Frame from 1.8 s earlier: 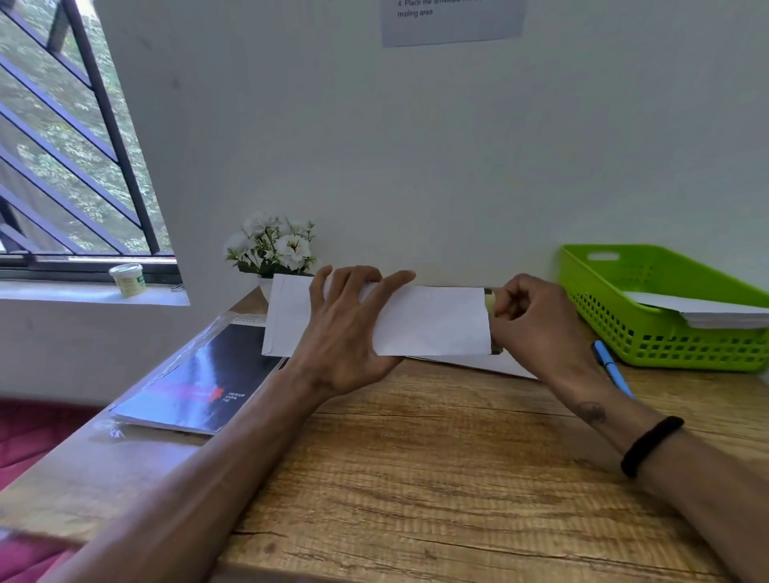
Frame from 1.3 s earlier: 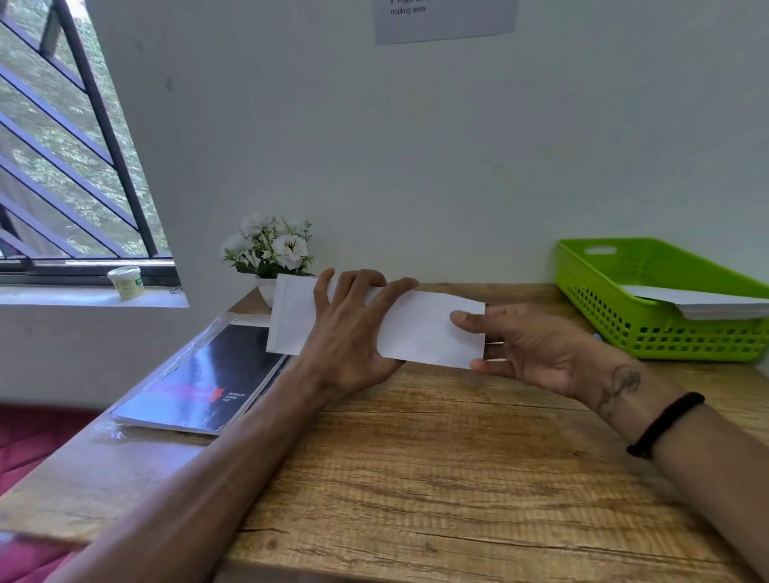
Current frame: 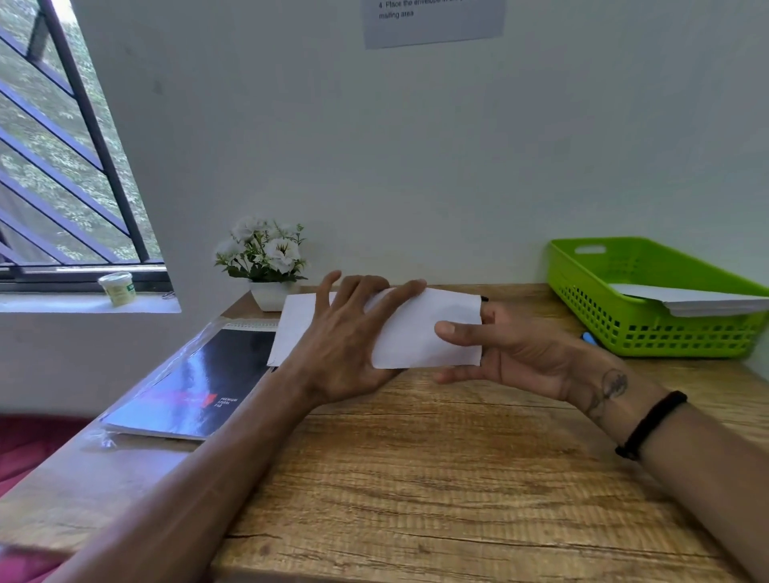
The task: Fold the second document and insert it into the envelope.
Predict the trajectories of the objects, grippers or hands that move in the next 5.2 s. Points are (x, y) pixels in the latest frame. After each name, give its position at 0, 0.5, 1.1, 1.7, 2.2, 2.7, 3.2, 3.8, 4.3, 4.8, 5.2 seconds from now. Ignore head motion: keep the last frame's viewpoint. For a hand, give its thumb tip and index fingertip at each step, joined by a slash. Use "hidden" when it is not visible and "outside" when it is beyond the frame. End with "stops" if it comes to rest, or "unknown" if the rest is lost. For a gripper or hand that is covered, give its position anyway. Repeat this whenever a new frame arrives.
white envelope: (384, 331) (375, 321) (328, 282) (327, 299) (325, 299) (326, 301) (349, 312) (341, 302) (358, 308) (369, 314) (375, 317)
folded white document: (443, 357) (443, 357) (456, 349) (486, 282) (498, 257) (488, 278) (471, 298) (452, 280) hidden hidden hidden
left hand: (414, 362)/(412, 280) (390, 349)/(393, 271) (335, 317)/(325, 243) (356, 320)/(330, 254) (355, 324)/(326, 251) (354, 325)/(330, 253) (383, 338)/(365, 264) (375, 326)/(352, 257) (392, 332)/(373, 262) (403, 339)/(388, 270) (419, 350)/(398, 268)
right hand: (440, 333)/(418, 312) (439, 324)/(422, 303) (484, 362)/(499, 325) (534, 276)/(530, 263) (551, 264)/(547, 248) (539, 276)/(526, 263) (516, 286)/(505, 268) (490, 292)/(497, 285) (459, 311)/(447, 297) (441, 329)/(422, 326) (439, 317)/(436, 314)

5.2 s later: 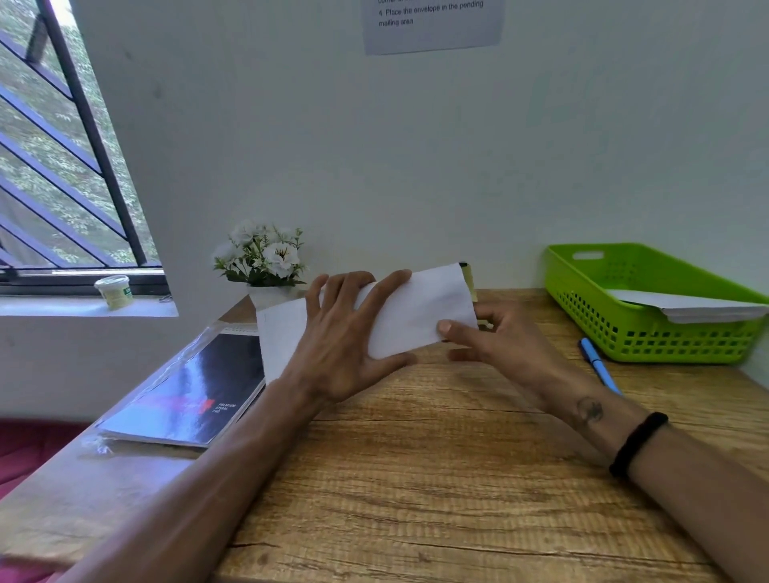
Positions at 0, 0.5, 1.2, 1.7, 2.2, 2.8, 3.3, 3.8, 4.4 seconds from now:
white envelope: (375, 322) (422, 370) (452, 451) (454, 449) (461, 454) (459, 456) (451, 458) (431, 448) (445, 436)
left hand: (418, 356)/(397, 274) (413, 327)/(407, 325) (430, 337)/(420, 317) (435, 330)/(435, 333) (425, 341)/(427, 326) (418, 345)/(429, 325) (425, 342)/(433, 323) (399, 324)/(412, 312) (448, 311)/(452, 316)
right hand: (439, 322)/(436, 319) (489, 305)/(497, 282) (455, 342)/(452, 318) (439, 334)/(449, 334) (461, 346)/(456, 332) (459, 349)/(452, 332) (443, 349)/(446, 335) (460, 339)/(460, 332) (444, 311)/(443, 309)

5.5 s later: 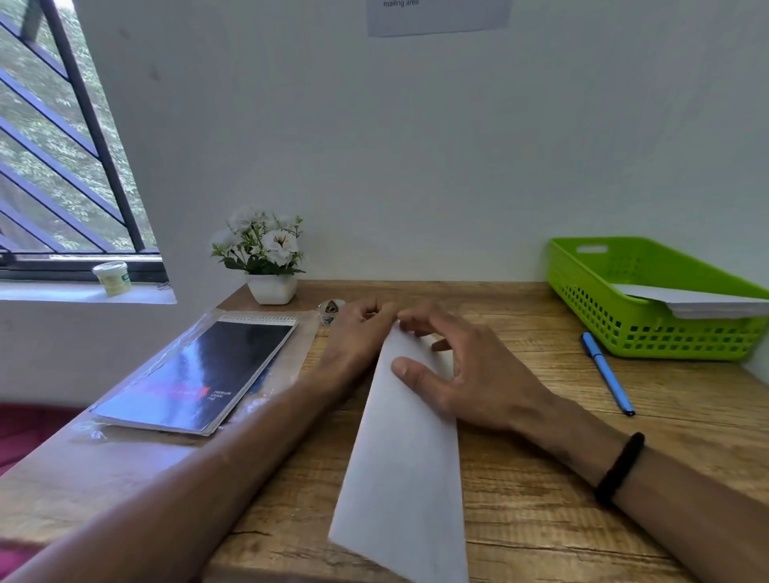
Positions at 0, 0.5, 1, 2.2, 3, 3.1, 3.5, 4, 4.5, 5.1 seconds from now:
white envelope: (406, 439) (406, 399) (437, 384) (423, 390) (431, 383) stops
roll of stamps: (330, 311) (330, 311) (330, 311) (330, 311) (352, 304) (354, 304) (450, 330) (453, 315) (449, 307) (444, 313)
left hand: (399, 304)/(396, 332) (371, 301)/(374, 318) (372, 311)/(359, 338) (411, 324)/(402, 346) (360, 311)/(346, 276) (371, 307)/(355, 269) (469, 346)/(476, 285) (469, 331)/(449, 275) (459, 321)/(445, 294) (456, 326)/(447, 299)
right hand: (394, 363)/(397, 313) (377, 447)/(362, 354) (397, 399)/(415, 370) (402, 387)/(414, 340) (419, 351)/(444, 349) (428, 335)/(451, 348) (461, 315)/(460, 312) (471, 323)/(469, 309) (454, 319)/(464, 298) (461, 320)/(461, 318)

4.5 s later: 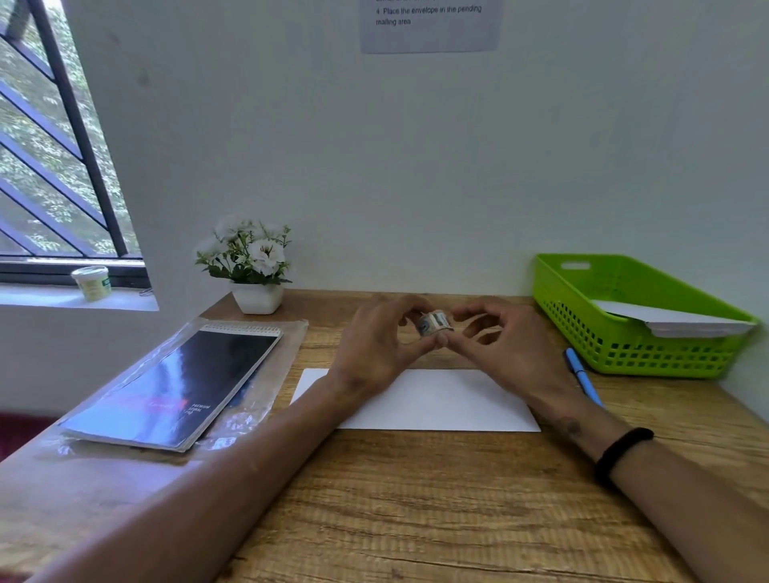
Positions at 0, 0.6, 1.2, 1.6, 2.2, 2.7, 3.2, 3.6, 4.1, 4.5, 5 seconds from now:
roll of stamps: (434, 322) (429, 328) (438, 327) (439, 326) (445, 327) (448, 323) (427, 320) (436, 318) (448, 305) (431, 326) (431, 326)
left hand: (444, 335)/(431, 308) (441, 340)/(433, 313) (446, 339)/(437, 314) (446, 339)/(436, 312) (449, 339)/(440, 311) (446, 342)/(432, 315) (430, 341)/(420, 321) (438, 339)/(433, 316) (432, 311)/(448, 311) (428, 306)/(443, 326) (424, 309)/(434, 320)
right hand: (439, 334)/(450, 313) (446, 334)/(446, 333) (459, 323)/(461, 328) (464, 320)/(464, 326) (474, 324)/(475, 324) (476, 311)/(483, 305) (447, 324)/(440, 320) (429, 339)/(445, 303) (450, 319)/(447, 307) (440, 333)/(433, 319) (443, 326)/(439, 315)

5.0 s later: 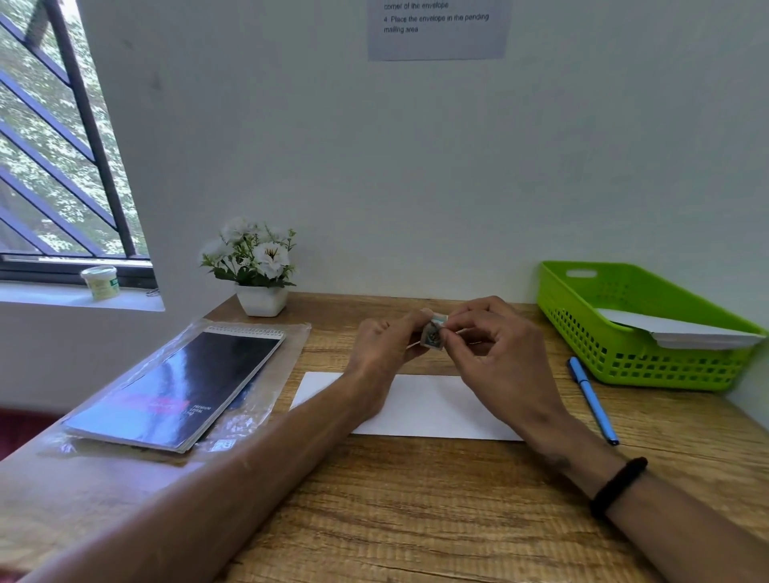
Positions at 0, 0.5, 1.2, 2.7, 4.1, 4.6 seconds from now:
roll of stamps: (433, 332) (433, 331) (444, 316) (461, 337) (446, 339) (494, 331)
small greenish stamp: hidden hidden hidden hidden (423, 320) (409, 312)
left hand: (426, 314)/(436, 326) (427, 313)/(434, 326) (440, 330)/(446, 314) (445, 333)/(450, 322) (418, 323)/(408, 323) (411, 313)/(400, 322)
right hand: (445, 332)/(441, 322) (450, 327)/(453, 325) (447, 341)/(447, 334) (468, 320)/(471, 306) (455, 325)/(458, 311) (497, 320)/(490, 316)

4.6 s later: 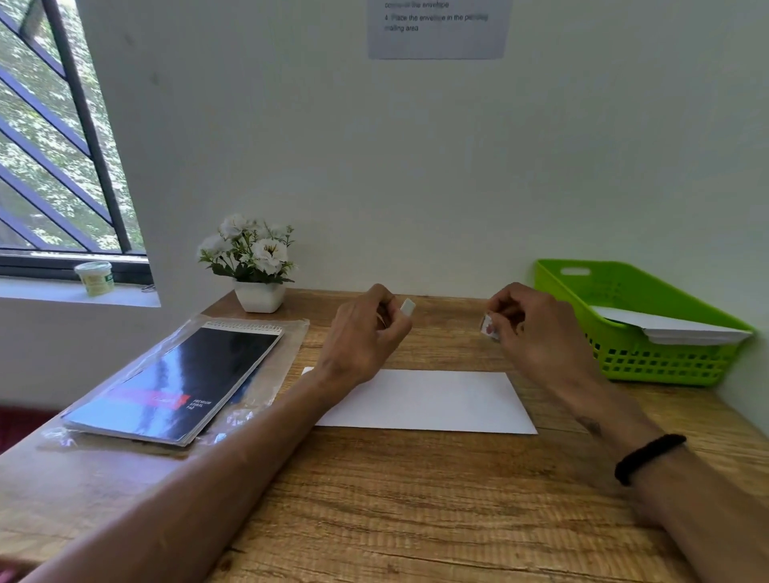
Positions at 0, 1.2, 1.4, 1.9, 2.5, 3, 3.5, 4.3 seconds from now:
roll of stamps: (491, 327) hidden hidden hidden (540, 344) (540, 344) hidden hidden
small greenish stamp: (407, 308) (459, 337) (459, 336) (431, 372) (431, 375) (440, 365) (499, 369) (501, 385)
left hand: (410, 309)/(399, 318) (444, 335)/(443, 336) (445, 332)/(443, 330) (442, 319)/(443, 315) (418, 359)/(431, 352) (441, 353)/(435, 357) (463, 372)/(470, 353) (473, 390)/(497, 378)
right hand: (494, 317)/(488, 312) (477, 338)/(485, 326) (475, 329)/(481, 332) (465, 335)/(459, 341) (444, 358)/(446, 350) (444, 350)/(450, 341) (501, 367)/(507, 349) (508, 385)/(515, 373)

